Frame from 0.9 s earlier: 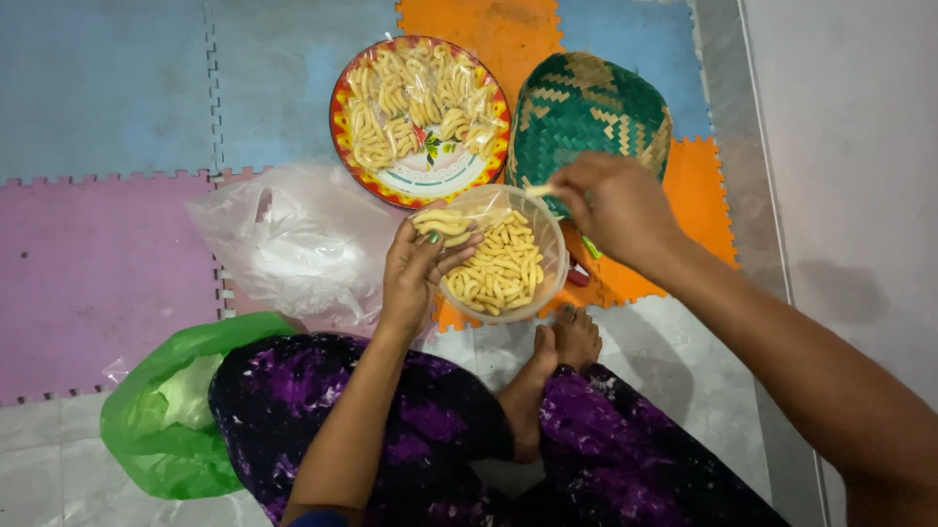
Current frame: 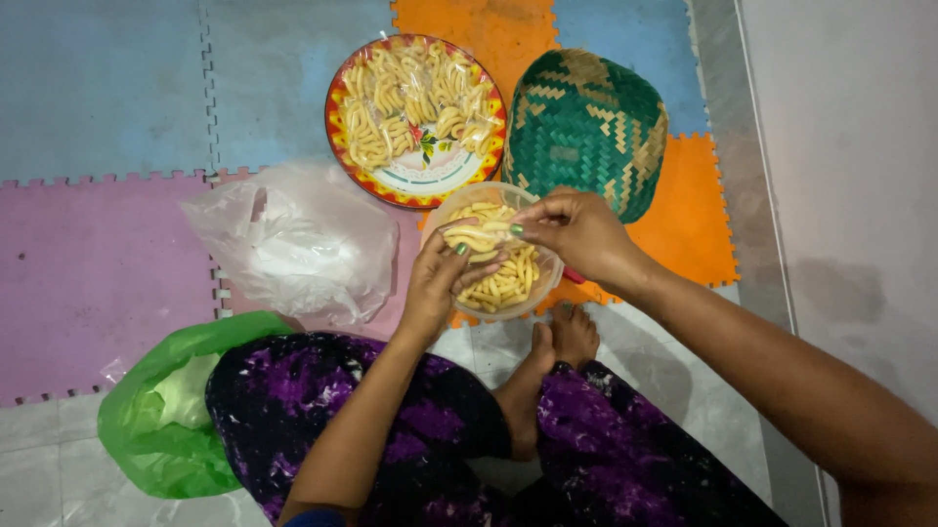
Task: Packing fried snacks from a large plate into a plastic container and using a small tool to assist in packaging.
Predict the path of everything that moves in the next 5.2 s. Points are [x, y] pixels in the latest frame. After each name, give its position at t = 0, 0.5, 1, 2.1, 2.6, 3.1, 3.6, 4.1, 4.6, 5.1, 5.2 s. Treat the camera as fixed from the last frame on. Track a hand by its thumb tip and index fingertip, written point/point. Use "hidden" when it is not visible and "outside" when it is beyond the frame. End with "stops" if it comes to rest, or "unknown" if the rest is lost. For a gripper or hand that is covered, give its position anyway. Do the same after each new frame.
small clear plastic bag of fried snacks: [475, 236] [474, 237] [464, 234] [465, 227] [472, 233] [469, 232] [469, 236] [439, 221] [427, 215] stops
left hand: [462, 250]/[469, 222] [463, 251]/[469, 222] [454, 243]/[456, 211] [457, 243]/[459, 208] [463, 250]/[466, 218] [460, 246]/[463, 213] [461, 250]/[464, 219] [426, 234]/[429, 205] [416, 228]/[419, 196] stops
right hand: [518, 236]/[517, 221] [513, 234]/[513, 225] [527, 190]/[485, 221] [556, 165]/[493, 229] [545, 175]/[496, 218] [543, 178]/[491, 225] [538, 179]/[507, 220] [617, 112]/[547, 166] [561, 159]/[530, 200] [526, 256]/[519, 255] [529, 255]/[524, 263]

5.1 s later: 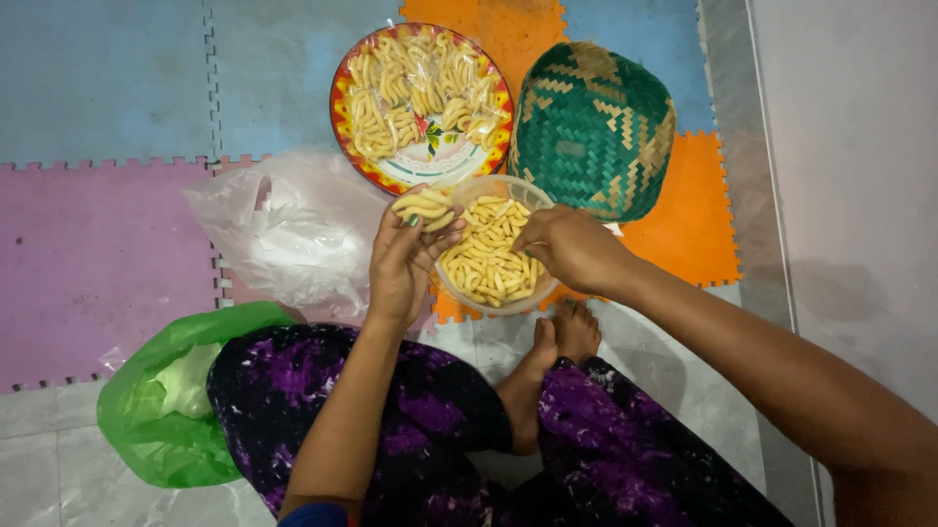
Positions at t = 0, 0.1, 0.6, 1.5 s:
right hand: [529, 253]/[522, 252] [531, 252]/[526, 260] [518, 264]/[526, 261] [503, 277]/[505, 271]

